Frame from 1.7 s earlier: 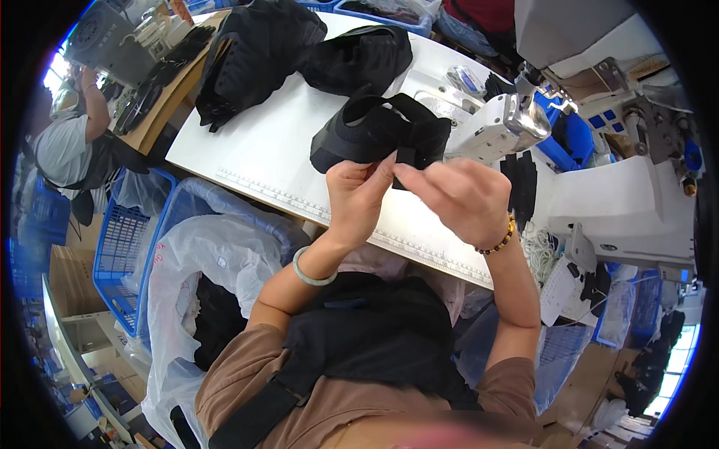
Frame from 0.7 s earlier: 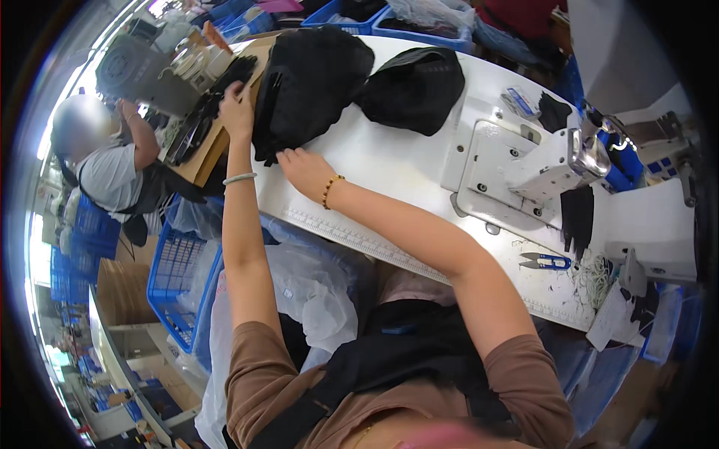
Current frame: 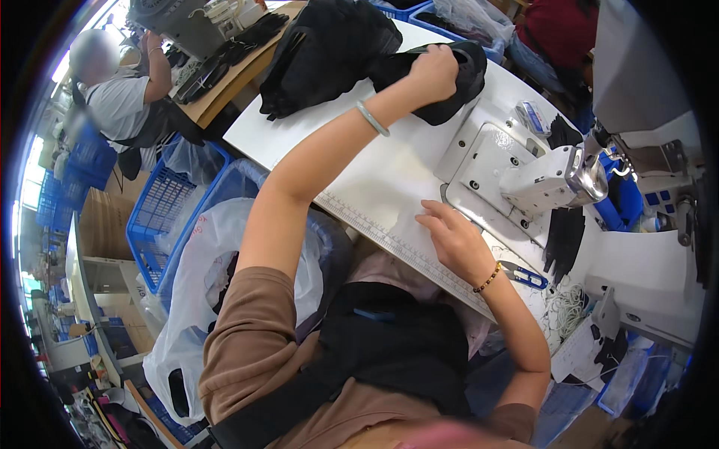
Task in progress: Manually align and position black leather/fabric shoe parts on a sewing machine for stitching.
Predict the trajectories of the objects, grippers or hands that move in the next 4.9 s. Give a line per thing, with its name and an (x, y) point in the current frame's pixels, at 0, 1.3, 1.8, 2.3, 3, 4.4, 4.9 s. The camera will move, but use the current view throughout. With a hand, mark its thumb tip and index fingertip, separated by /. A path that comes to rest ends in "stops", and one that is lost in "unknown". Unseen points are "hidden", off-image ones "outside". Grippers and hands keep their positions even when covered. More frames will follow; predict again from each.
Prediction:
black shoe upper: (447, 81) (535, 180) (553, 185) (549, 174) (548, 181) stops
short black webbing strip: hidden hidden hidden (566, 239) (544, 270) (535, 252) (570, 175)
left hand: (448, 77)/(439, 59) (531, 147)/(530, 155) (563, 136)/(554, 139) (510, 187)/(519, 179) (540, 253)/(558, 249) (529, 247)/(525, 246) (568, 156)/(559, 159)
right hand: (435, 234)/(423, 216) (532, 206)/(519, 215) (563, 194)/(552, 200) (563, 245)/(569, 239) (549, 272)/(545, 268) (533, 268)/(549, 252) (577, 197)/(581, 209)

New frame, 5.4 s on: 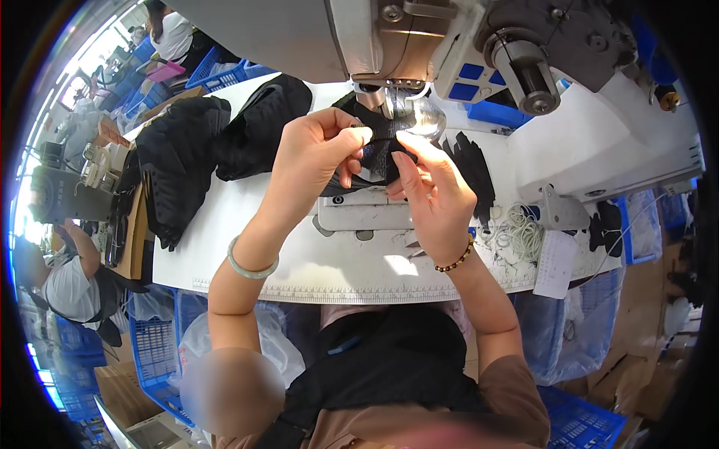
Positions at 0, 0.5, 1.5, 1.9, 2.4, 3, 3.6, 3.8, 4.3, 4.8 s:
black shoe upper: (371, 163) (369, 161) (363, 171) (365, 171) (364, 178) (371, 175) (287, 215) (273, 205) (259, 215) (261, 218)
short black webbing strip: (381, 146) (389, 138) (387, 132) (389, 133) (401, 134) (403, 120) hidden hidden hidden hidden
left hand: (363, 131)/(362, 139) (377, 129)/(370, 141) (372, 118)/(378, 120) (373, 116)/(380, 123) (369, 103)/(374, 115) (368, 112)/(379, 122) (278, 206)/(267, 199) (260, 264)/(267, 275) (278, 230)/(290, 224) (279, 236)/(293, 235)
right hand: (399, 164)/(402, 139) (400, 167)/(400, 142) (395, 162)/(399, 138) (402, 157)/(404, 134) (406, 154)/(431, 139) (427, 154)/(448, 147) (304, 208)/(305, 193) (291, 199)/(292, 188) (291, 242)/(265, 233) (292, 262)/(260, 244)

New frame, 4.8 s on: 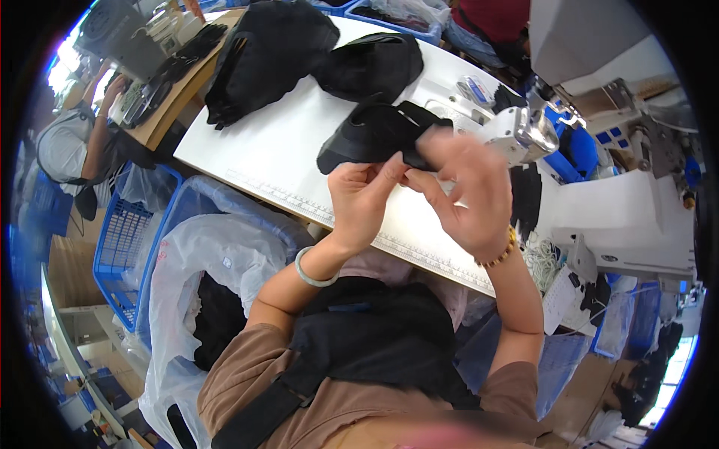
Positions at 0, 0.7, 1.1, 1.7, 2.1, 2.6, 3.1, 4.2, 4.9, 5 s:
black shoe upper: (376, 135) (251, 80) (270, 52) stops
black shoe upper: (371, 65) (371, 65) (371, 65) (395, 31) (423, 135) (489, 142) stops
short black webbing strip: hidden hidden hidden hidden hidden hidden (537, 181) (500, 203) (514, 231) (515, 232)
left hand: (399, 157)/(408, 163) (196, 87)/(203, 82) (291, 25)/(285, 23) (383, 41)/(371, 42) (447, 146)/(449, 144) (507, 99)/(499, 112) (489, 129)/(477, 123) (507, 196)/(493, 210) (505, 217)/(520, 209) (503, 223)/(517, 214)
right hand: (419, 182)/(420, 148) (231, 165)/(232, 159) (294, 169)/(281, 156) (415, 189)/(407, 174) (436, 193)/(424, 192) (514, 157)/(504, 167) (550, 169)/(543, 165) (501, 224)/(499, 223) (518, 230)/(515, 225) (521, 230)/(520, 226)

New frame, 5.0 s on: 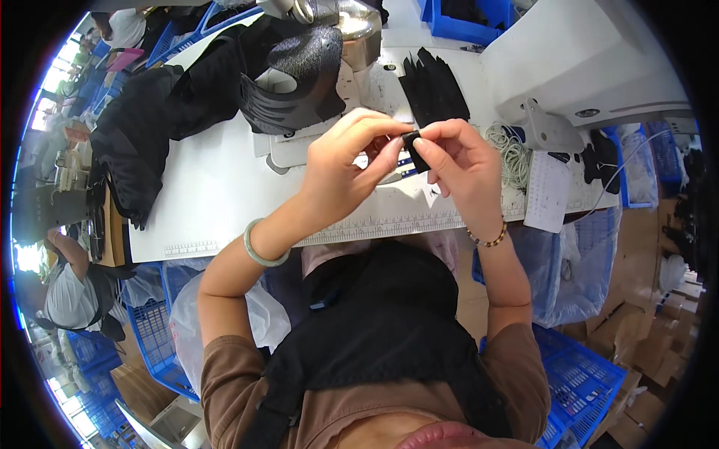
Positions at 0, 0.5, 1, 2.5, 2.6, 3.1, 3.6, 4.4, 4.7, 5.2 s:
short black webbing strip: (416, 152) (401, 153) (365, 137) (325, 62) (327, 63) (327, 63) (325, 64) (323, 62) (320, 55) (321, 54)
left hand: (396, 149)/(404, 128) (392, 148)/(391, 138) (362, 146)/(366, 144) (301, 49)/(292, 68) (309, 50)/(294, 73) (309, 45)/(301, 66) (306, 48)/(293, 67) (304, 47)/(295, 62) (302, 37)/(297, 50) (296, 35)/(305, 36)
right hand: (420, 146)/(420, 139) (404, 147)/(407, 130) (386, 142)/(379, 108) (346, 82)/(337, 56) (345, 83)/(336, 56) (346, 84)/(333, 57) (345, 87)/(331, 59) (344, 86)/(331, 55) (340, 77)/(327, 46) (333, 76)/(330, 46)

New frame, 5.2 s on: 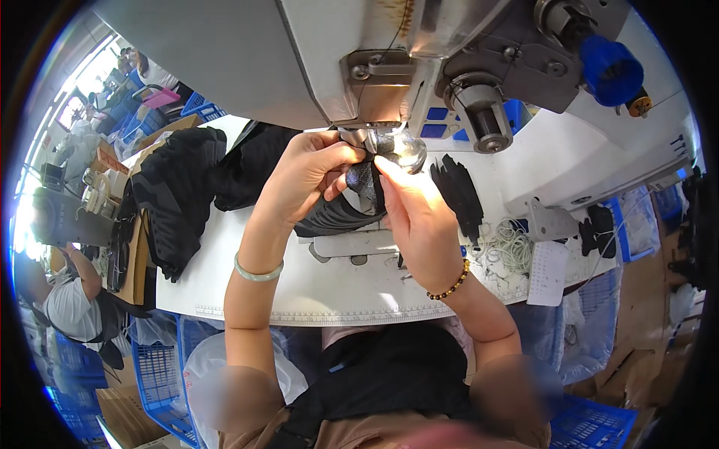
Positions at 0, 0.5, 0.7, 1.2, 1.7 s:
short black webbing strip: (374, 171) (385, 166) (384, 165) (387, 156) hidden
left hand: (354, 148)/(360, 150) (358, 137)/(361, 148) (357, 128)/(357, 143) (354, 147)/(361, 151) (353, 145)/(357, 150)
right hand: (383, 192)/(383, 167) (393, 181)/(402, 164) (393, 179)/(406, 169) (399, 193)/(416, 182) (407, 183)/(421, 173)

